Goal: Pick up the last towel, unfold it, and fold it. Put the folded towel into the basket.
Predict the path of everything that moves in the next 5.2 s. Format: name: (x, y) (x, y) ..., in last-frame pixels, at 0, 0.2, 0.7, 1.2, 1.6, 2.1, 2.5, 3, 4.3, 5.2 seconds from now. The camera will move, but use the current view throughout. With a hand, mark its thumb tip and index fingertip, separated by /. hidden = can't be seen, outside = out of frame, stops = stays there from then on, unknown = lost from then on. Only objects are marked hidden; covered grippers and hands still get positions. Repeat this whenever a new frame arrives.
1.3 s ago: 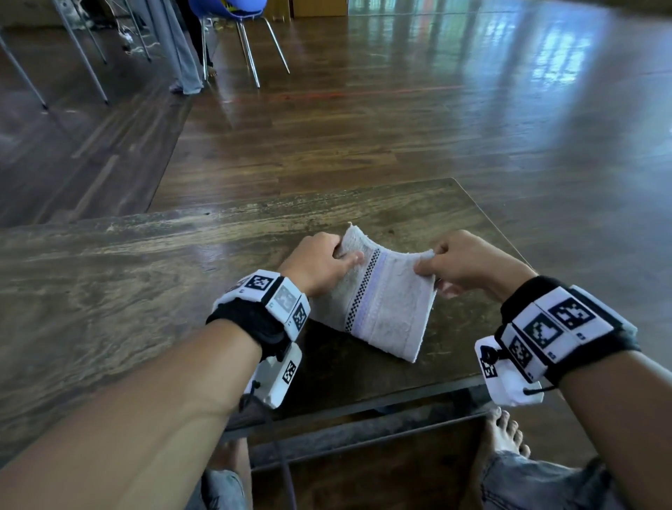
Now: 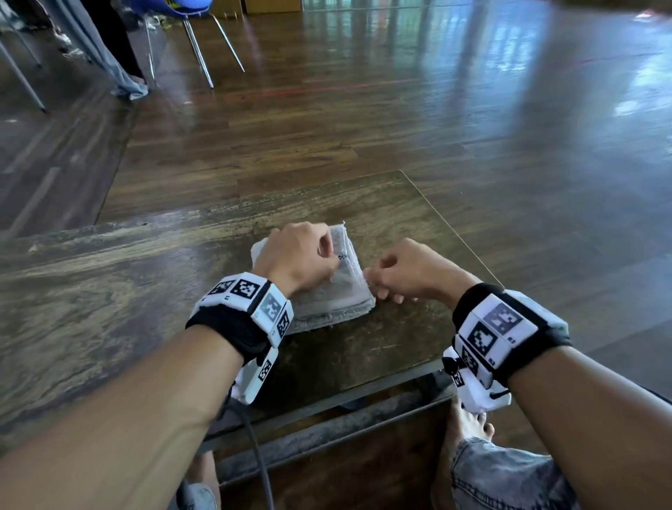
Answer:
white towel with checkered stripe: (318, 279) (314, 276) (311, 275) (318, 275) (314, 274) (316, 277) (310, 276) (258, 240) outside outside
left hand: (336, 253)/(328, 255) (366, 270)/(335, 266) (351, 262)/(345, 269) (338, 260)/(346, 259) (320, 266)/(315, 237) (318, 261)/(313, 232) (294, 253)/(265, 241) (237, 209)/(232, 214) outside outside
right hand: (365, 273)/(376, 291) (366, 283)/(365, 286) (368, 291)/(363, 292) (359, 276)/(360, 270) (321, 276)/(315, 244) (308, 292)/(332, 239) (309, 297)/(335, 236) (285, 234)/(326, 229) outside outside

